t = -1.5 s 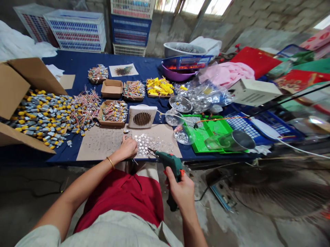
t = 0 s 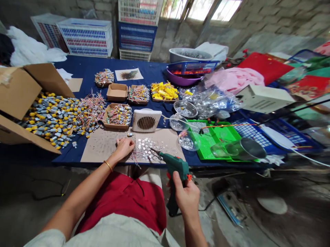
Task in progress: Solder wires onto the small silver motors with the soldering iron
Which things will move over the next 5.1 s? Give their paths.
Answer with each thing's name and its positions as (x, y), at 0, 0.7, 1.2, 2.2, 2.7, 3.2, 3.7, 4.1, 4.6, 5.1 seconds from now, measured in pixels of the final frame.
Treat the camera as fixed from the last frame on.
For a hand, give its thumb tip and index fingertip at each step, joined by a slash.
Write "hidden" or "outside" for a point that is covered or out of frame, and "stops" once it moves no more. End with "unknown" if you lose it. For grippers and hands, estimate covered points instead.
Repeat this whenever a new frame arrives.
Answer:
green soldering gun: (177, 167) (178, 165) (175, 164) (169, 166) (165, 165) (162, 164) (160, 162) (159, 161) (155, 160) (156, 160)
small silver motor with wires: (134, 143) (131, 142) (132, 144) (132, 148) (136, 150) stops
right hand: (173, 170)/(170, 180) (174, 169)/(170, 179) (173, 168)/(169, 178) (166, 171)/(163, 179) (162, 170)/(160, 181) (160, 169)/(160, 177) (157, 167)/(158, 172) (156, 165)/(157, 170) (151, 164)/(153, 166) (152, 164)/(156, 171)

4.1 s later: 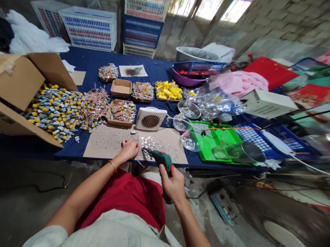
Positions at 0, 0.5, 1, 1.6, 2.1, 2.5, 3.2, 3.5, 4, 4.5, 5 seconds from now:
green soldering gun: (163, 161) (159, 159) (161, 159) (180, 167) (183, 168) (185, 170) (188, 166) (185, 164) (183, 164) (183, 168) (181, 167)
small silver motor with wires: (140, 148) (140, 147) (140, 147) (139, 149) (139, 149) (139, 149) (133, 141) (135, 137) (133, 140) (137, 144) (136, 147)
left hand: (138, 147)/(138, 151) (138, 147)/(138, 150) (137, 147)/(138, 150) (137, 147)/(137, 150) (137, 147)/(137, 150) (138, 147)/(138, 150) (133, 141)/(133, 143) (136, 141)/(136, 141) (132, 141)/(132, 139) (138, 142)/(138, 143) (136, 149)/(138, 150)
right hand: (161, 165)/(161, 170) (157, 163)/(157, 166) (158, 164)/(161, 171) (177, 171)/(174, 180) (181, 172)/(177, 181) (182, 173)/(178, 182) (185, 169)/(180, 179) (183, 167)/(179, 178) (181, 169)/(177, 179) (181, 171)/(177, 183) (179, 171)/(174, 179)

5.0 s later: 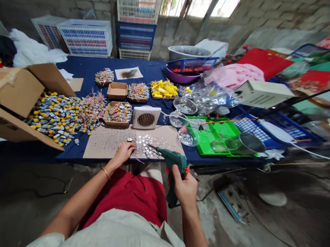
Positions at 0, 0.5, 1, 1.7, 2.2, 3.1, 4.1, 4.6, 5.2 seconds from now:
green soldering gun: (175, 161) (171, 156) (154, 149) (149, 151) (149, 151) (147, 151) (152, 151) (148, 149) (148, 149)
small silver motor with wires: (134, 146) (133, 142) (130, 139) stops
left hand: (134, 148)/(136, 148) (132, 144)/(134, 142) (126, 141)/(128, 142) stops
right hand: (173, 164)/(170, 173) (168, 159)/(167, 170) (151, 152)/(153, 162) (146, 156)/(147, 161) (146, 155)/(148, 162) (144, 155)/(146, 161) (149, 156)/(151, 166) (144, 154)/(146, 160) (145, 154)/(148, 161)

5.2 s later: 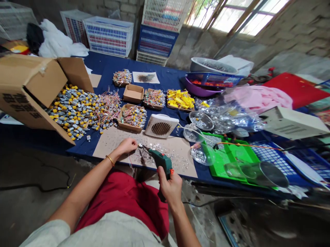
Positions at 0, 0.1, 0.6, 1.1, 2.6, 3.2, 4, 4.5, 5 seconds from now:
green soldering gun: (162, 161) (166, 163) (173, 171) (173, 172) (166, 156) (163, 152) (158, 148) (184, 169) (190, 174)
right hand: (159, 167)/(160, 174) (163, 169)/(163, 178) (171, 176)/(168, 186) (170, 177)/(167, 188) (164, 160)/(166, 169) (160, 155)/(170, 167) (155, 151)/(163, 161) (182, 169)/(180, 181) (191, 175)/(185, 185)

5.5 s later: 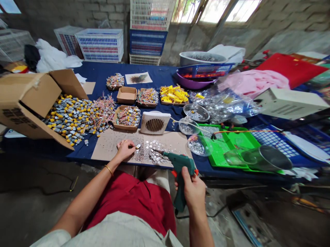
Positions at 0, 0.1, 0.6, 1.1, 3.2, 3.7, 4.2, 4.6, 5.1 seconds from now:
green soldering gun: (182, 165) (184, 166) (182, 165) (185, 166) (205, 158) (201, 116) (197, 112) stops
small silver motor with wires: (138, 146) (137, 148) (138, 146) (138, 148) (92, 123) hidden hidden hidden hidden
left hand: (134, 149)/(134, 147) (133, 154)/(133, 143) (133, 155)/(132, 152) (135, 152)/(133, 158) (93, 129)/(91, 121) (96, 140)/(91, 133) (88, 130)/(79, 124) (77, 124)/(63, 123) (72, 120)/(64, 118)
right hand: (182, 166)/(179, 177) (183, 167)/(181, 178) (182, 166)/(179, 176) (184, 166)/(181, 176) (210, 151)/(197, 155) (208, 103)/(206, 104) (198, 91)/(201, 92) (84, 116)/(84, 108) (70, 107)/(73, 103)

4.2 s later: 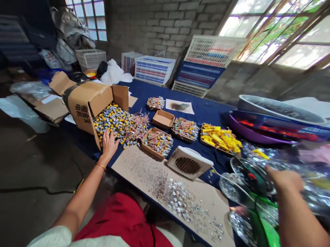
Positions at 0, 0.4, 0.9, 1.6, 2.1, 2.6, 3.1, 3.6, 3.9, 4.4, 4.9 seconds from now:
handful of silver and yellow motors: hidden hidden (112, 124) (114, 127) (138, 146) (145, 168) (151, 170) (144, 164) (145, 164) (145, 165) (142, 163)
left hand: (118, 140)/(112, 131) (111, 131)/(102, 126) (109, 126)/(104, 121) (111, 123)/(113, 122) (135, 141)/(137, 142) (141, 158)/(143, 158) (148, 174)/(149, 173) (158, 172)/(159, 172) (158, 172)/(161, 172) (158, 170)/(160, 172) (160, 170)/(161, 170)
right hand: (264, 154)/(270, 159) (120, 128)/(123, 121) (112, 115)/(115, 112) (114, 121)/(112, 122) (139, 142)/(137, 142) (153, 167)/(151, 164) (165, 180)/(164, 175) (162, 181)/(158, 179) (168, 177)/(165, 175) (169, 178)/(165, 174) (163, 173)/(163, 177)

